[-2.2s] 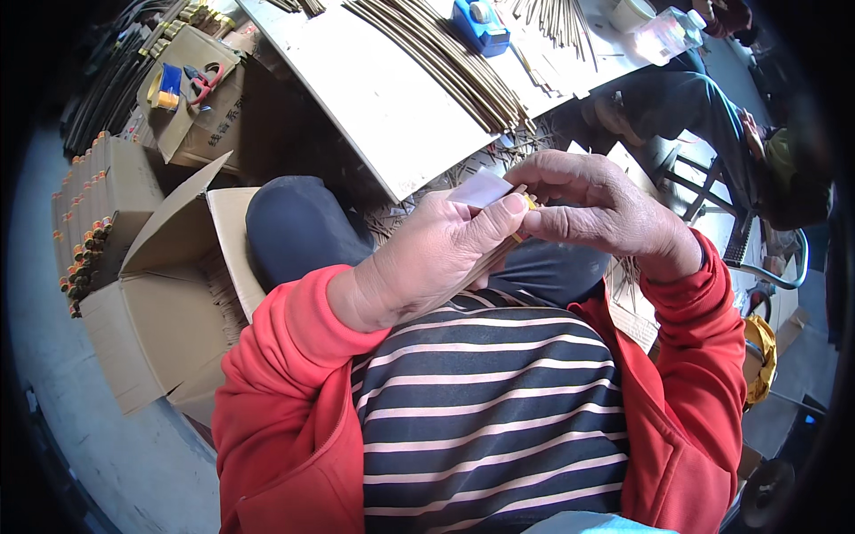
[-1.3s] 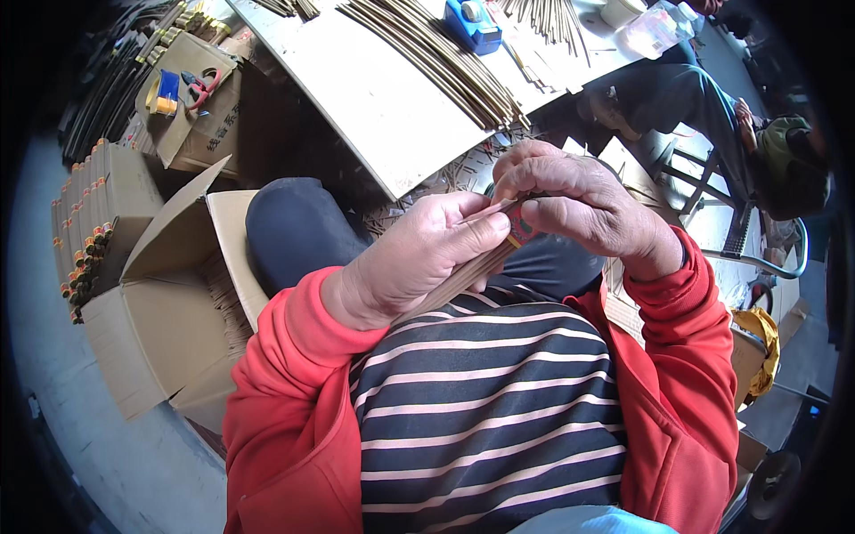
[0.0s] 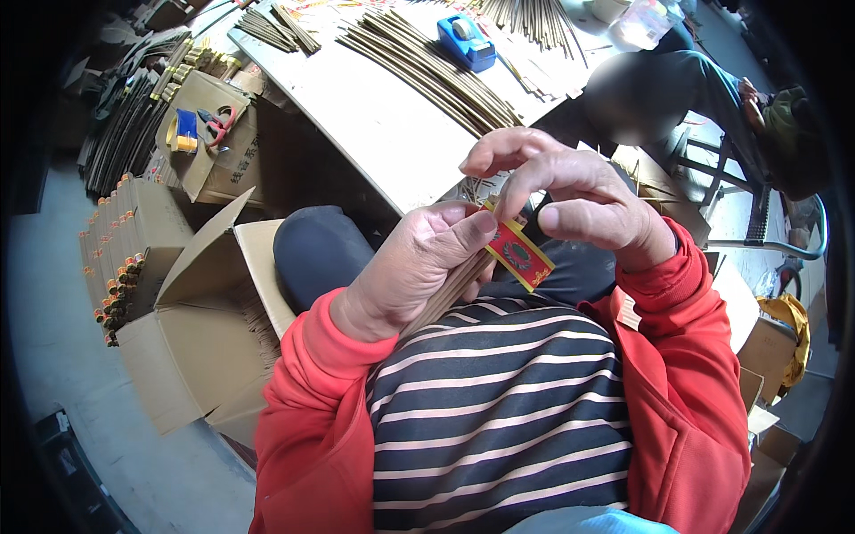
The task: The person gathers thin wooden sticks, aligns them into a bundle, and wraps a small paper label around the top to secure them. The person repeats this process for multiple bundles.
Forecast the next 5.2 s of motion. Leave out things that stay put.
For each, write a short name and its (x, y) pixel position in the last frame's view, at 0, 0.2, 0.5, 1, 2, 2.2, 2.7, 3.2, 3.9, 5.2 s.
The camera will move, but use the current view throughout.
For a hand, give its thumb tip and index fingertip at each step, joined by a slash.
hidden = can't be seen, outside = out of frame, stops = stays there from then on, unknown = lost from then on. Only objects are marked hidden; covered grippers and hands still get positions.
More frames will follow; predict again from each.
bundle of thin wooden sticks: (448, 290) (435, 284) (439, 278) (431, 270) (442, 276) (433, 279) (425, 248) (241, 43) (281, 126) (316, 178)
red and yellow paper label: (514, 251) (494, 230) (482, 210) (465, 208) (481, 201) (471, 192) (458, 169) outside (256, 81) (304, 83)
left hand: (484, 211)/(504, 227) (473, 199)/(491, 217) (463, 194)/(488, 216) (433, 179)/(482, 201) (472, 194)/(485, 197) (485, 203)/(482, 193) (468, 162)/(475, 184) unknown
right hand: (545, 211)/(519, 216) (509, 234)/(523, 205) (484, 226)/(499, 224) (482, 220)/(498, 211) (489, 218)/(472, 170) (484, 215)/(474, 169) (478, 181)/(463, 156) (469, 45)/(477, 49) (492, 58)/(494, 62) (324, 79)/(335, 71)

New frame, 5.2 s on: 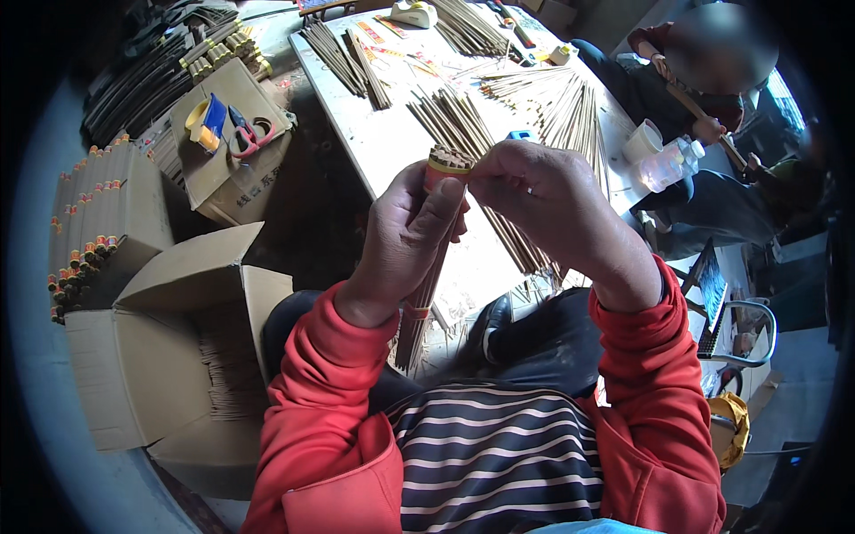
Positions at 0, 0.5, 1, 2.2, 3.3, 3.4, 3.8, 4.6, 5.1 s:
bundle of thin wooden sticks: (425, 283) (426, 285) (430, 285) (427, 262) (418, 279) (413, 278) (340, 249) (594, 179) (595, 160)
red and yellow paper label: (445, 176) (449, 179) (450, 176) (437, 174) (405, 180) (396, 188) (144, 191) (476, 274) (481, 266)
left hand: (455, 180)/(463, 186) (462, 185)/(464, 183) (453, 179)/(472, 190) (408, 166)/(459, 167) (367, 174)/(406, 130) (354, 183)/(401, 130) (150, 201)/(181, 167) (400, 177)/(380, 158) (424, 180)/(418, 161)
right hand: (475, 190)/(478, 181) (475, 185)/(483, 177) (469, 185)/(489, 157) (468, 164)/(449, 151) (432, 198)/(397, 185) (436, 194)/(401, 178) (472, 450)/(438, 412) (546, 185)/(540, 185) (516, 189)/(516, 184)

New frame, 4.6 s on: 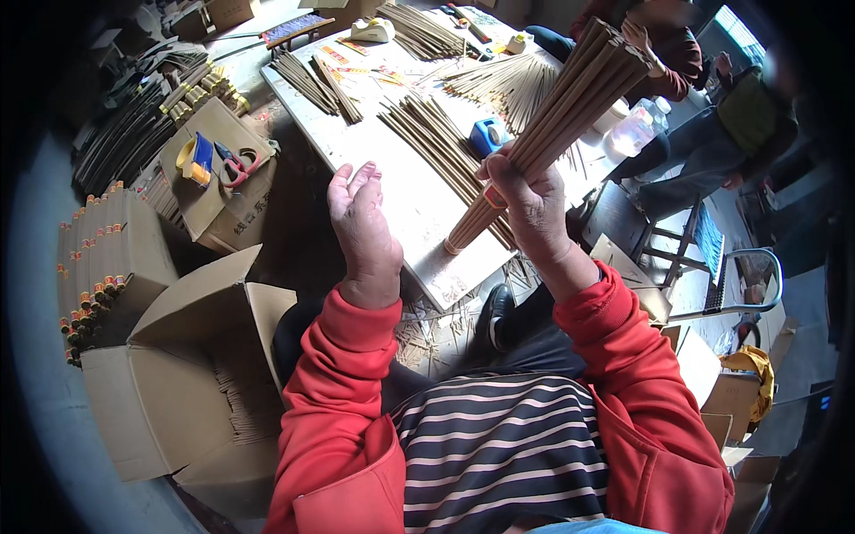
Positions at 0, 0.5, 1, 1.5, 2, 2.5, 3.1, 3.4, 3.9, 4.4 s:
bundle of thin wooden sticks: (541, 140) (540, 124) (459, 216) (469, 237) (477, 243) (493, 249) (489, 241) (479, 257) (482, 269) (481, 268)
red and yellow paper label: (452, 247) (455, 239) (549, 356) (566, 355) (571, 360) (584, 370) (579, 351) (571, 361) (573, 368) (576, 371)
left hand: (373, 177)/(354, 165) (394, 176)/(387, 161) (456, 133)/(433, 80) (426, 107)/(400, 77) (420, 91)/(396, 72) (456, 93)/(428, 67) (473, 111)/(385, 72) (462, 129)/(410, 75) (486, 150)/(443, 77) (475, 152)/(413, 79)
right hand: (497, 155)/(495, 157) (472, 164)/(473, 161) (464, 284)/(448, 260) (464, 290)/(470, 275) (468, 292)/(468, 277) (465, 281)/(466, 258) (461, 260)/(476, 245) (447, 280)/(460, 256) (451, 295)/(452, 273) (450, 292)/(457, 265)

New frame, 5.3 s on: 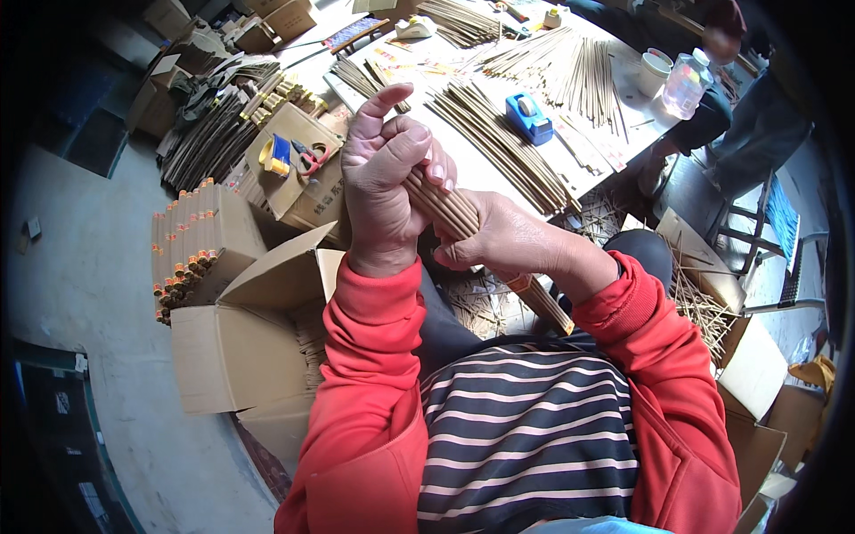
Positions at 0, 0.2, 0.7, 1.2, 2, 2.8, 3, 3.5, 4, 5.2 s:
bundle of thin wooden sticks: (461, 220) (456, 218) (459, 208) (464, 213) (456, 221) (458, 212) (465, 197) (445, 174) (506, 190) (482, 281)
red and yellow paper label: (566, 327) (563, 326) hidden hidden (566, 324) (556, 324) (554, 314) hidden hidden hidden
left hand: (414, 127)/(404, 80) (406, 128)/(395, 76) (425, 133)/(366, 105) (435, 132)/(401, 90) (421, 142)/(394, 93) (406, 120)/(397, 71) (419, 161)/(396, 105) (497, 163)/(469, 142) (535, 239)/(500, 120) (523, 270)/(514, 265)
right hand: (441, 254)/(445, 234) (446, 251)/(448, 232) (456, 214)/(464, 199) (450, 237)/(455, 218) (444, 247)/(445, 226) (443, 237)/(445, 212) (446, 218)/(449, 193) (442, 232)/(450, 190) (535, 207)/(534, 140) (570, 131)/(574, 135)

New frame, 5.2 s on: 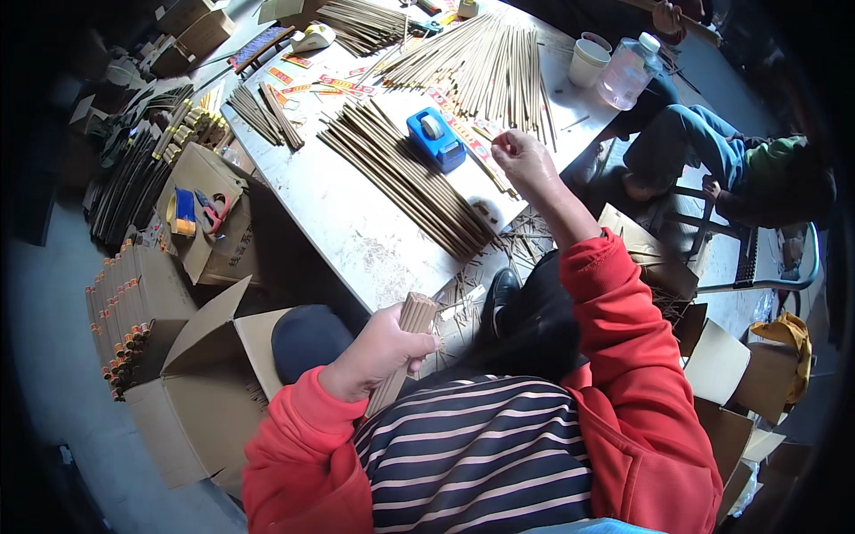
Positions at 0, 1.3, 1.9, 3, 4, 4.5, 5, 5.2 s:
bundle of thin wooden sticks: (398, 358) (399, 330) (378, 348) (385, 403) (397, 395) stops
red and yellow paper label: hidden (498, 131) (498, 115) (418, 329) (426, 337) stops
left hand: (440, 341)/(432, 332) (432, 324)/(427, 316) (414, 334)/(409, 318) (432, 358)/(437, 327) (399, 322)/(438, 334) (400, 322)/(437, 339) stops
right hand: (490, 150)/(496, 152) (499, 138)/(511, 144) (498, 133)/(507, 130) (427, 340)/(437, 344) (426, 343)/(444, 351) (430, 341)/(453, 344) (431, 348)/(452, 352) (433, 349)/(452, 353)

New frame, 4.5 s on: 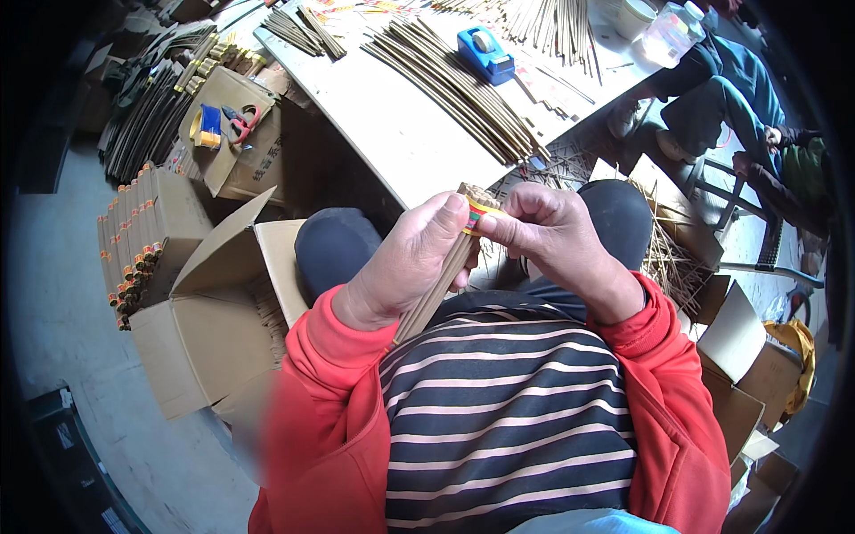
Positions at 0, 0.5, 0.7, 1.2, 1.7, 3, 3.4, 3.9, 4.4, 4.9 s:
bundle of thin wooden sticks: (441, 280) (443, 279) (444, 280) (446, 277) (484, 241) (517, 270) (526, 271) (515, 278) (509, 282) (489, 288)
red and yellow paper label: (478, 218) (480, 221) (481, 222) (481, 217) (497, 218) (513, 209) (514, 204) (528, 248) (516, 234) (522, 241)
left hand: (454, 191)/(486, 225) (452, 191)/(488, 228) (454, 193)/(490, 229) (456, 189)/(488, 217) (483, 204)/(478, 183) (534, 237)/(487, 184) (548, 240)/(500, 177) (536, 244)/(522, 218) (530, 230)/(538, 262) (521, 226)/(536, 258)
right hand: (481, 222)/(501, 234) (484, 225)/(503, 239) (487, 225)/(503, 238) (485, 219)/(500, 226) (499, 225)/(506, 226) (539, 284)/(529, 243) (548, 279)/(523, 236) (550, 270)/(532, 229) (540, 269)/(526, 224) (531, 251)/(518, 223)

